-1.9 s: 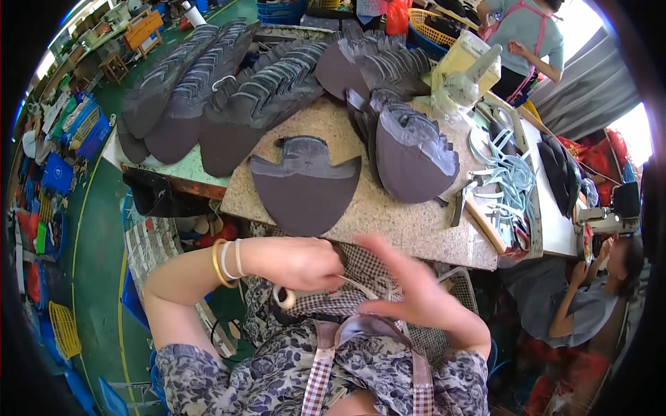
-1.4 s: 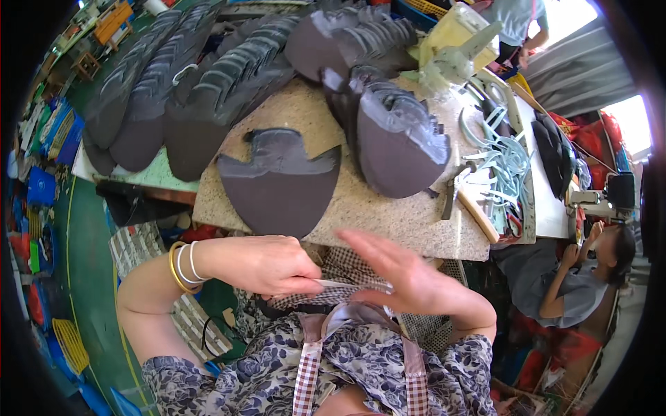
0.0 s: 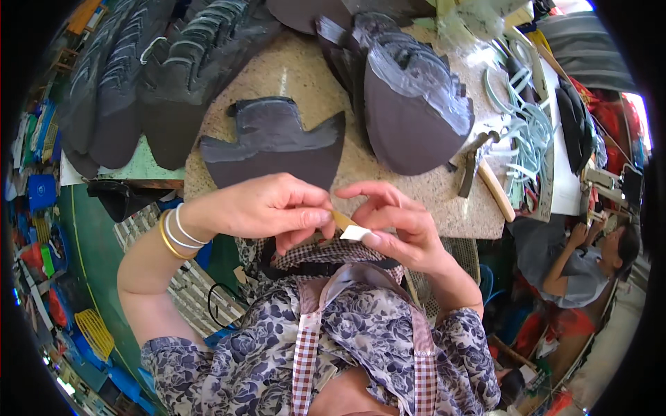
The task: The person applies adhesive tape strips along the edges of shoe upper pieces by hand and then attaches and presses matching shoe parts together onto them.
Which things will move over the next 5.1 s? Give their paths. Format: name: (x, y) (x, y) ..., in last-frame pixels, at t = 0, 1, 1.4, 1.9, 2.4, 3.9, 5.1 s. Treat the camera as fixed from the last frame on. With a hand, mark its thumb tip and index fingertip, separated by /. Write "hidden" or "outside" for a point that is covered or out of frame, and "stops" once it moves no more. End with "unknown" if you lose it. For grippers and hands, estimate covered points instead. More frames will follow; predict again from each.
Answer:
white adhesive tape strip with tan backing: (349, 228) (393, 173) (351, 170) (321, 182) (350, 192) (501, 217) (341, 179)
dark gray shoe upper: (273, 151) (319, 216) (325, 218) (318, 227) (316, 220) (203, 122) (203, 122)
dark gray shoe upper: (416, 120) (416, 120) (416, 120) (416, 120) (416, 120) (410, 124) (332, 230)
left hand: (331, 217)/(323, 240) (315, 183)/(323, 137) (296, 187)/(326, 128) (305, 196)/(325, 136) (297, 180)/(315, 156) (414, 64)/(426, 47) (325, 189)/(355, 139)
right hand: (367, 238)/(353, 230) (404, 180)/(391, 176) (367, 167)/(359, 167) (336, 183)/(333, 176) (378, 218)/(370, 199) (525, 219)/(508, 227) (357, 179)/(349, 179)

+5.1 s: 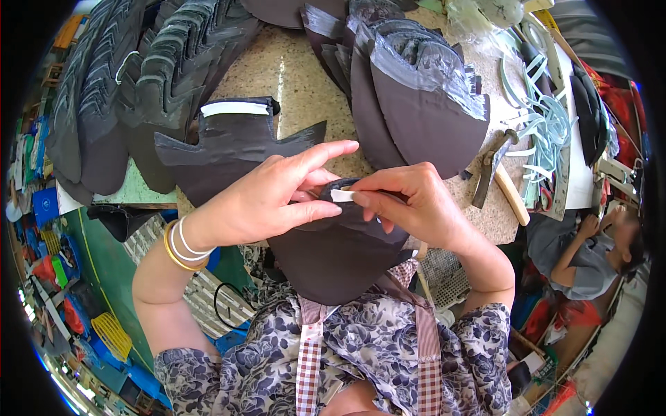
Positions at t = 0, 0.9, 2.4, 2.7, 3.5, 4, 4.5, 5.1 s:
white adhesive tape strip with tan backing: (343, 196) (392, 203) (479, 221) (357, 199) (390, 213) (391, 225) (521, 199) (523, 257)
dark gray shoe upper: (337, 248) (343, 237) (249, 173) (249, 173) (249, 173) (249, 173) hidden hidden
dark gray shoe upper: (429, 112) (429, 112) (372, 238) (352, 249) (340, 242) (337, 256) (236, 178) (236, 178)
dark gray shoe upper: hidden hidden (418, 116) (418, 116) (418, 116) (418, 116) (418, 116) (426, 189)
left hand: (326, 211)/(357, 150) (340, 185)/(350, 170) (370, 201)/(405, 134) (352, 220)/(367, 153) (333, 193)/(344, 185) (355, 209)/(354, 197) (309, 52)/(325, 23) (417, 164)/(462, 87)
right hand: (361, 197)/(353, 195) (420, 243)/(419, 217) (482, 225)/(472, 217) (375, 203)/(367, 197) (416, 245)/(415, 228) (394, 249)/(398, 224) (522, 231)/(509, 226) (540, 250)/(536, 234)

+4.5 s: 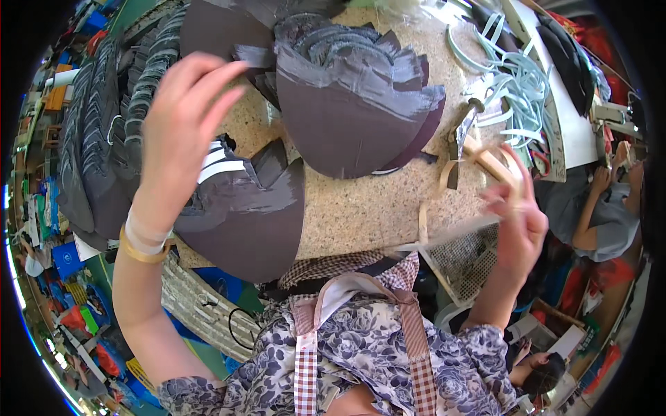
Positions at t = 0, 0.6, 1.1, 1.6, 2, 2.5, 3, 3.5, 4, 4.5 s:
white adhesive tape strip with tan backing: (494, 172) (514, 235) (318, 223) (351, 221) (370, 223) (367, 242) (509, 215) (528, 199) (323, 215) (324, 216)
dark gray shoe upper: (352, 120) (370, 189) (330, 266) (324, 258) (330, 254) (331, 273) (227, 203) stops
dark gray shoe upper: hidden hidden (355, 109) (355, 109) (355, 109) (355, 109) (355, 109) (377, 173) (335, 271) (334, 273)
left hand: (235, 95)/(241, 66) (345, 168)/(367, 77) (320, 239)/(318, 176) (296, 214)/(316, 193) (315, 212)/(322, 194) (328, 240)/(325, 228) (287, 63)/(287, 52) (340, 156)/(354, 77) (318, 231)/(324, 171) (324, 233)/(331, 171)
right hand: (503, 207)/(489, 205) (533, 222)/(524, 206) (338, 228)/(337, 223) (385, 232)/(381, 222) (408, 238)/(404, 228) (348, 241)/(357, 228) (513, 219)/(504, 230) (525, 203)/(520, 190) (343, 217)/(338, 209) (341, 215)/(336, 208)

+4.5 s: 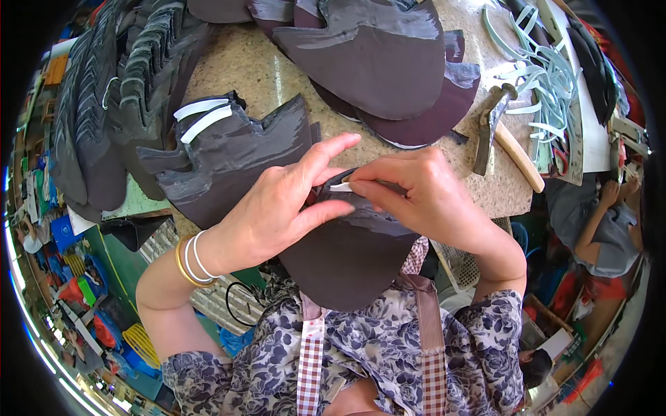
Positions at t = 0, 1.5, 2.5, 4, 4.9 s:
white adhesive tape strip with tan backing: (342, 186) (461, 156) (352, 188) (380, 183) (571, 195)
dark gray shoe upper: (346, 250) (258, 188) (231, 155) (231, 155) hidden
dark gray shoe upper: (369, 60) (369, 60) (343, 238) (325, 233) (227, 159)
maroon shoe upper: (432, 116) (432, 116) (432, 116) (432, 116) (406, 101)
left hand: (340, 205)/(355, 136) (233, 108)/(237, 81) (338, 197)/(353, 142) (304, 176)/(305, 156) (391, 82)/(407, 14)
right hand: (363, 186)/(356, 178) (461, 178)/(462, 171) (372, 194)/(364, 184) (387, 199)/(394, 202) (567, 193)/(560, 206)

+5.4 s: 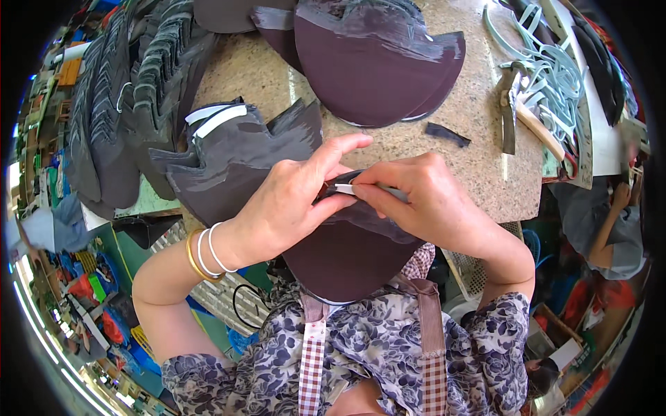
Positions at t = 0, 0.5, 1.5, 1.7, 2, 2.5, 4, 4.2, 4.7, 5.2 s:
white adhesive tape strip with tan backing: (347, 189) (386, 192) (426, 173) (512, 162) (525, 222) (416, 180) (423, 188) (426, 190) (455, 209) (563, 179)
maroon shoe upper: (349, 248) (337, 241) (312, 226) (223, 169) (223, 169) (223, 169) (223, 169) (223, 169) (223, 169) hidden
maroon shoe upper: (375, 64) (375, 64) (375, 64) (375, 64) (375, 64) (385, 196) (377, 217) (382, 217) (402, 238) (272, 206)
left hand: (350, 202)/(365, 134) (324, 177)/(351, 150) (302, 171)/(303, 144) (274, 25)/outside (346, 17)/outside (364, 179)/(384, 101) (373, 169)/(394, 151) (392, 171)/(395, 157) (424, 198)/(426, 182) (269, 152)/(266, 137)
right hand: (367, 195)/(362, 187) (413, 206)/(404, 199) (425, 188)/(430, 191) (536, 190)/(533, 183) (567, 213)/(555, 221) (444, 187)/(437, 176) (453, 214)/(450, 201) (457, 226)/(454, 213) (435, 203)/(447, 207) (580, 231)/(565, 239)

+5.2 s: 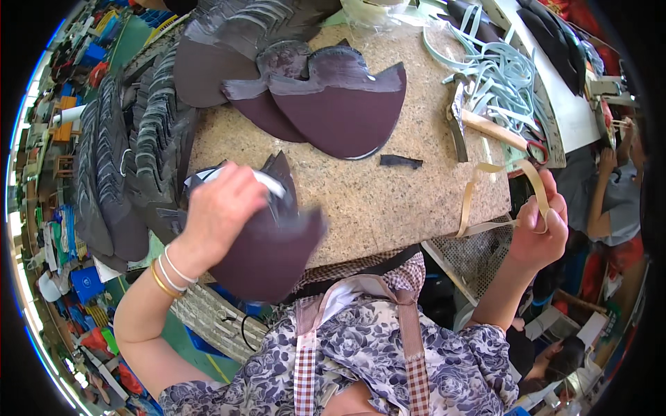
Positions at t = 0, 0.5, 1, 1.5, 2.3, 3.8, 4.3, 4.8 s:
white adhesive tape strip with tan backing: (520, 170) (498, 208) (470, 189) (338, 212) (385, 215) (462, 173) (396, 183) (326, 218)
maroon shoe upper: (341, 104) (347, 109) (400, 252) (347, 256) (339, 254) (248, 200) stops
maroon shoe upper: (262, 102) (262, 102) (262, 102) (262, 102) (262, 102) (369, 123) (337, 256) (333, 267)
left hand: (258, 202)/(254, 190) (328, 66)/(323, 49) (402, 200)/(408, 147) (344, 225)/(350, 163) (326, 209)/(343, 188) (376, 101)/(372, 28) (328, 218)/(335, 157) (303, 227)/(330, 167)
right hand: (548, 212)/(536, 224) (532, 195)/(518, 196) (513, 177)/(508, 166) (357, 211)/(354, 207) (423, 246)/(419, 223) (529, 169)/(533, 152) (411, 184)/(408, 191) (343, 214)/(339, 210)

